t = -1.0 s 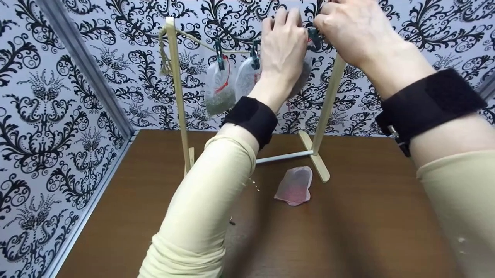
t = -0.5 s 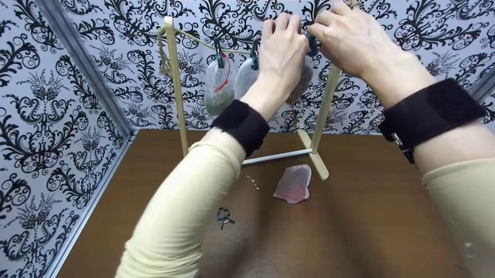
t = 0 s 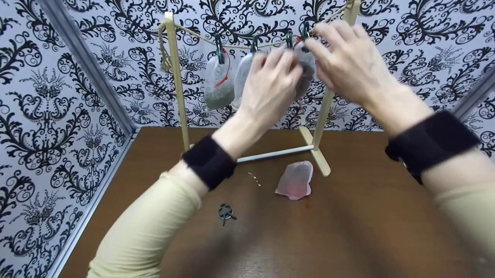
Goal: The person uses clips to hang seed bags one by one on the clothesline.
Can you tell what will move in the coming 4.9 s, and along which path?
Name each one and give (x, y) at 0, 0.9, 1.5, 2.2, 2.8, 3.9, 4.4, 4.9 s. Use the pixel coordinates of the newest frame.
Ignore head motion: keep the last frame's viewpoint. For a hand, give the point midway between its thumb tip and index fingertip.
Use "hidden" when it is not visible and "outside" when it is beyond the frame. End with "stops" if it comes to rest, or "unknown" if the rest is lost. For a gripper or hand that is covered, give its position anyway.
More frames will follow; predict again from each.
mesh bag of pink seeds: (295, 181) (295, 181) (289, 183) (263, 190) (265, 190) (268, 190) (268, 193) (263, 187)
dark green clip: (226, 213) (226, 213) (226, 213) (239, 213) (251, 198) (298, 201) stops
left hand: (295, 73) (239, 202) (239, 210) (246, 209) (257, 187) (261, 190) (260, 193) (259, 179)
right hand: (312, 55) (302, 195) (293, 208) (270, 215) (270, 204) (301, 197) (307, 200) (305, 202)

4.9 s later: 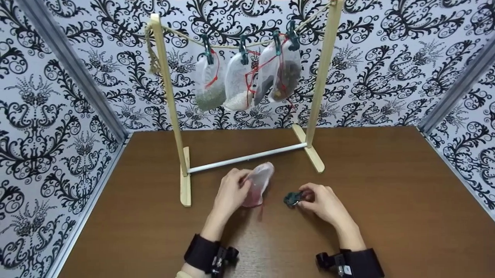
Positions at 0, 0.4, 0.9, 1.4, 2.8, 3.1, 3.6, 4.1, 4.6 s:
mesh bag of pink seeds: (258, 185) (252, 181) (222, 161) (172, 105) (186, 79) (185, 79) (186, 77) (187, 77) (190, 81)
dark green clip: (293, 199) (286, 196) (279, 154) (246, 102) (195, 38) (196, 39) (196, 39) (197, 46) (201, 50)
left hand: (253, 178) (249, 175) (214, 156) (159, 94) (184, 49) (182, 45) (184, 41) (181, 46) (182, 57)
right hand: (301, 199) (295, 195) (287, 156) (260, 104) (208, 30) (203, 36) (203, 36) (204, 43) (201, 49)

